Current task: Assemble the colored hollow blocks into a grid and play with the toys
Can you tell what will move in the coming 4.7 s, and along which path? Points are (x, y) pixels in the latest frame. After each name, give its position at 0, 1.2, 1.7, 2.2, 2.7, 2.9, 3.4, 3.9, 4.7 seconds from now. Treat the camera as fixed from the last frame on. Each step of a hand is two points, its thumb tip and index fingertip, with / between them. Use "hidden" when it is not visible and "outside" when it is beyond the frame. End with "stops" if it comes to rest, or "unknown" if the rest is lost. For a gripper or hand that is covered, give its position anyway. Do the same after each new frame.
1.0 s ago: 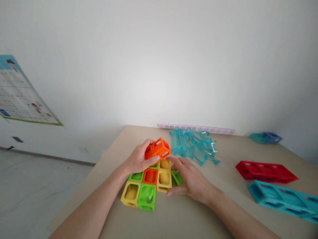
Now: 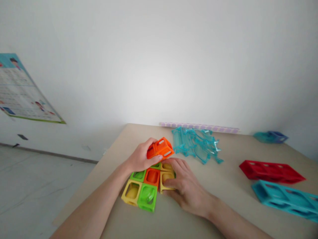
orange two-block piece: (160, 149) (159, 148) (160, 148) (160, 148) (160, 154) (163, 156) (162, 156) stops
orange hollow block: (152, 177) (151, 176) (157, 181) (175, 169) (186, 160) (186, 160) (185, 161) stops
yellow hollow block: (167, 181) hidden hidden (181, 184) stops
left hand: (162, 157)/(160, 146) (161, 154)/(159, 145) (162, 155)/(160, 145) (163, 156)/(160, 147) (160, 160)/(163, 147) (159, 160)/(167, 149) (163, 164)/(167, 148) (164, 165)/(167, 149) (162, 162)/(167, 150)
right hand: (165, 191)/(163, 190) (166, 188)/(155, 177) (164, 188)/(165, 189) (181, 176)/(182, 174) (187, 160)/(191, 148) (185, 160)/(187, 148) (177, 168)/(178, 153) stops

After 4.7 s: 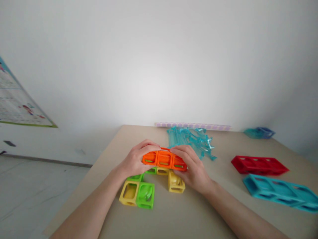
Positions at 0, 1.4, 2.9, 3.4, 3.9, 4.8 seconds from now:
orange two-block piece: (158, 158) (266, 232) (301, 225) (301, 227) (298, 224) (298, 224)
orange hollow block: (179, 161) outside outside outside outside outside
left hand: (157, 162)/(161, 150) (149, 151)/(156, 143) (151, 155)/(157, 149) (152, 156)/(157, 152) (150, 154)/(157, 150) (155, 156)/(154, 161)
right hand: (171, 167)/(170, 152) outside/(273, 215) (281, 184)/(264, 165) (282, 188)/(272, 167) (286, 185)/(280, 163) (171, 169)/(166, 158)

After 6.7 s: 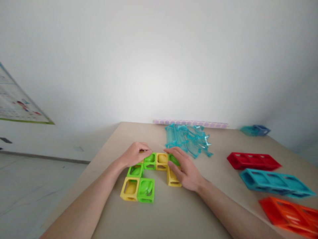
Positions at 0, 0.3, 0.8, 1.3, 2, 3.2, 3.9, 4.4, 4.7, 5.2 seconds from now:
green hollow block: (174, 160) (173, 161) (174, 163) (170, 162) (165, 165) (167, 164) (166, 184) (181, 164) (179, 161) (175, 166)
green hollow block: (146, 190) (146, 190) (149, 183) (148, 180) (153, 183) (152, 175) (152, 172) (171, 150) (173, 147) (164, 155)
green hollow block: (150, 161) (150, 161) (148, 158) (146, 154) (149, 154) (143, 153) (143, 152) (146, 155) (152, 173) (152, 173)
green hollow block: (136, 171) (136, 171) (135, 168) (134, 166) (138, 171) (135, 168) (135, 168) (133, 176) (132, 184) (132, 184)
yellow hollow block: (130, 189) (130, 189) (133, 185) (133, 183) (137, 185) (138, 181) (140, 180) (162, 157) (162, 148) (154, 152)
yellow hollow block: (173, 177) (172, 177) (163, 168) (157, 164) (152, 166) (148, 160) (147, 160) (148, 172) (146, 191) (146, 191)
yellow hollow block: (162, 161) (162, 161) (159, 154) (157, 151) (161, 152) (154, 148) (152, 147) (159, 164) (165, 179) (165, 179)
left hand: (153, 152)/(147, 160) (153, 158)/(153, 157) (150, 149)/(148, 154) (149, 143)/(141, 153) (154, 161)/(160, 155) (148, 153)/(154, 148) (150, 154)/(153, 149) (152, 158)/(156, 155) (157, 166)/(159, 137) (156, 152)/(155, 152)
right hand: (170, 162)/(164, 152) (168, 164)/(164, 156) (175, 159)/(167, 154) (169, 166)/(166, 152) (168, 170)/(165, 166) (170, 167)/(175, 168) (169, 190)/(157, 179) (180, 163)/(177, 156) (179, 159)/(175, 152) (175, 164)/(166, 157)

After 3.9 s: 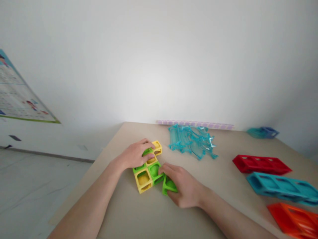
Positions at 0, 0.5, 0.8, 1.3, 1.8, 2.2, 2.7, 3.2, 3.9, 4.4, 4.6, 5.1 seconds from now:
green hollow block: (169, 185) (185, 166) (183, 162) (179, 167) (176, 170) (185, 163) (180, 162) (176, 151) (170, 154) (172, 161) (164, 146) (166, 147)
green hollow block: (156, 173) (175, 151) (178, 148) (168, 156) (164, 160) (172, 152) (164, 155) (158, 148) (155, 152) (155, 156) (148, 145) (154, 148)
green hollow block: (147, 153) (150, 155) (156, 173) stops
green hollow block: (139, 169) (138, 176) (138, 184) stops
yellow hollow block: (144, 181) (167, 158) (166, 149) (158, 153) (153, 156) (150, 157) (153, 158) stops
yellow hollow block: (151, 161) (153, 173) (152, 192) stops
yellow hollow block: (157, 147) (163, 165) (170, 181) (170, 181) (170, 181) (170, 181) (170, 181) (170, 181) (170, 181) (170, 181) (170, 181) (170, 177)
left hand: (153, 154)/(156, 150) (156, 158)/(159, 155) (161, 167)/(162, 137) (160, 152)/(158, 153) (153, 151)/(159, 151) (148, 153)/(155, 154) (163, 163)/(163, 150) (163, 158)/(155, 144) (163, 163)/(161, 141) (163, 167)/(165, 150) (159, 152)/(156, 139) (163, 153)/(159, 144)
right hand: (172, 191)/(161, 180) (184, 165)/(181, 158) (183, 160)/(179, 153) (178, 166)/(170, 158) (176, 169)/(168, 165) (184, 158)/(179, 152) (180, 152)/(174, 147) (182, 149)/(183, 153) (168, 166)/(176, 156) (175, 165)/(169, 156) (171, 165)/(172, 145) (160, 179)/(161, 174)

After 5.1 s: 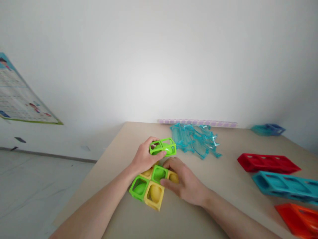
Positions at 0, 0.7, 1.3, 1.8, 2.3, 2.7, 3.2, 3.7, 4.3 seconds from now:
green hollow block: (168, 147) (162, 138) (167, 136) (167, 135) (154, 127) (153, 128) (161, 132) stops
green hollow block: (156, 147) (149, 144) (157, 147) (157, 146) (149, 139) (149, 140) (155, 143) stops
green hollow block: (160, 175) (168, 161) (170, 157) (170, 157) (163, 144) (162, 143) (166, 148) (167, 149) (165, 150)
green hollow block: (139, 188) (139, 188) (139, 188) (139, 188) (139, 188) (139, 188) (151, 186) (153, 198) (164, 182)
yellow hollow block: (155, 196) (155, 196) (155, 196) (155, 196) (155, 196) (155, 196) (165, 184) (164, 184) hidden
yellow hollow block: (173, 178) (182, 168) (183, 166) (181, 166) (173, 170) (168, 167) (164, 161) (164, 161) hidden
left hand: (165, 152)/(161, 143) (156, 140)/(154, 137) (163, 152)/(163, 142) (164, 155)/(162, 139) (158, 141)/(151, 137) (158, 141)/(150, 139) (163, 148)/(154, 140) stops
right hand: (162, 179)/(164, 175) (172, 165)/(172, 161) (175, 160)/(176, 155) (174, 162)/(178, 150) (168, 174)/(166, 153) (167, 169)/(169, 145) (163, 208)/(149, 196) (166, 196)/(157, 205) (175, 178)/(168, 187)

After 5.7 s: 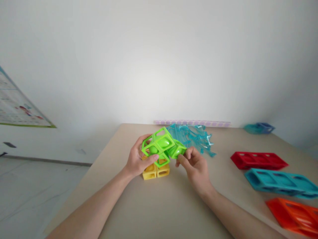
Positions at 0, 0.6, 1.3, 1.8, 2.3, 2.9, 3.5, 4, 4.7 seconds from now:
green hollow block: (164, 139) (159, 134) (166, 146) (167, 147) (160, 138) (171, 148) (188, 154) (215, 155) (260, 136)
green hollow block: (151, 147) (146, 144) (154, 155) (154, 156) (152, 151) (155, 146) (170, 153) (198, 147) (245, 134)
green hollow block: (162, 159) (159, 156) (168, 169) (167, 171) (165, 163) (167, 164) (187, 168) (207, 168) hidden
green hollow block: (177, 150) (186, 152) (180, 157) (180, 160) (174, 148) (172, 156) (169, 166) (191, 160) hidden
left hand: (157, 156)/(152, 137) (153, 153)/(145, 136) (162, 166)/(158, 143) (162, 166)/(158, 143) (161, 157)/(152, 138) (162, 159)/(152, 145) (160, 167)/(161, 150) (171, 180)/(175, 157) (169, 173)/(174, 162)
right hand: (177, 154)/(188, 160) (190, 147)/(189, 149) (182, 151)/(178, 156) (181, 154)/(173, 156) (179, 160)/(174, 146) (173, 160)/(176, 142) (190, 161)/(191, 145) (216, 161)/(210, 148) (257, 135)/(258, 131)

